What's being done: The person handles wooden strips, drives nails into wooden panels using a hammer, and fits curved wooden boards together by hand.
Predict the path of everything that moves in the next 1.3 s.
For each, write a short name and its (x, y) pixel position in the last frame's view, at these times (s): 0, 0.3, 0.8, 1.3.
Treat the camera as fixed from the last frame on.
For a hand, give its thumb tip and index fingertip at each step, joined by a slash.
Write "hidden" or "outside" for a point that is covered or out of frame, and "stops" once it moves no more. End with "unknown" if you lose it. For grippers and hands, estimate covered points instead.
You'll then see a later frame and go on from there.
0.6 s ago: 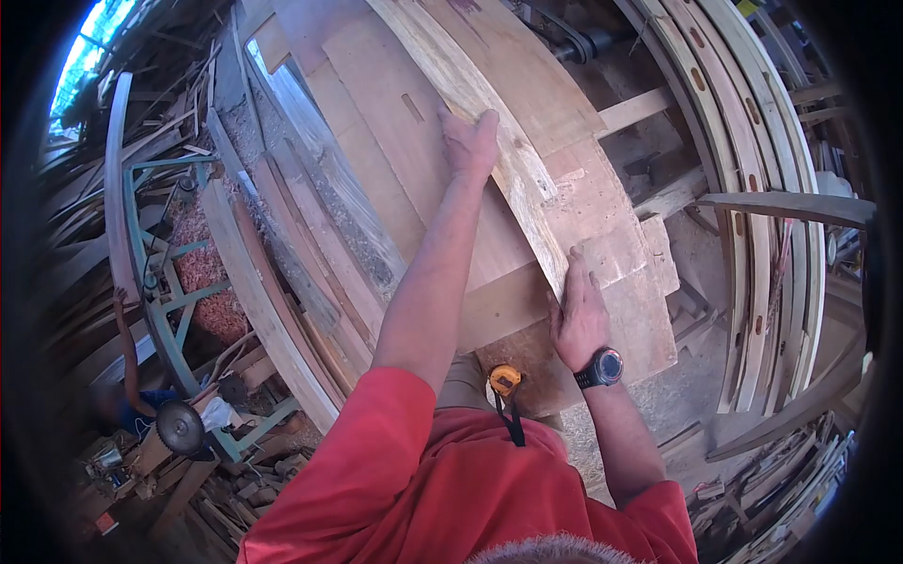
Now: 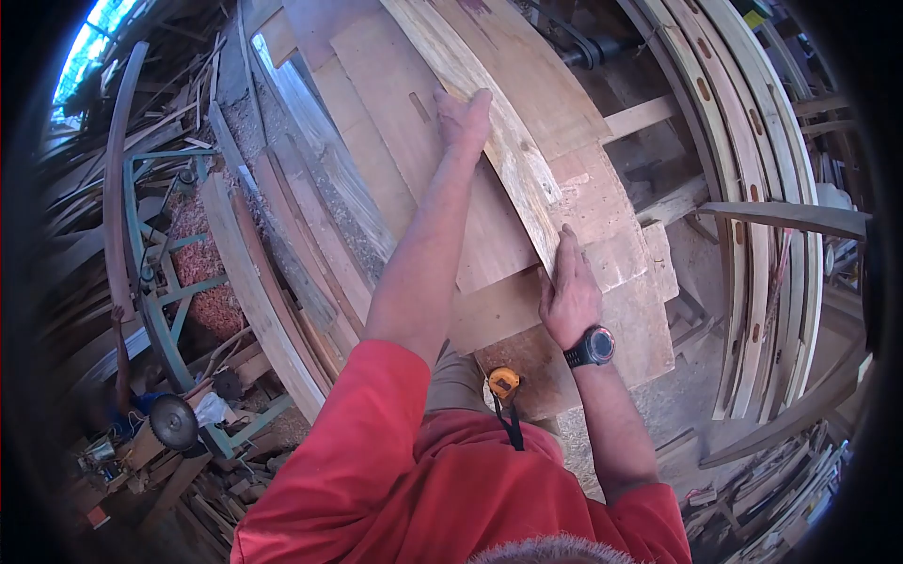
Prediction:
long pale wooden board: (478, 117) (471, 102) (462, 93) (456, 88)
left hand: (485, 92)/(445, 86) (521, 138)/(471, 127) (521, 147)/(464, 128) (507, 123)/(452, 111)
right hand: (550, 271)/(570, 228) (545, 263)/(563, 220) (543, 242)/(552, 204) (524, 216)/(542, 175)

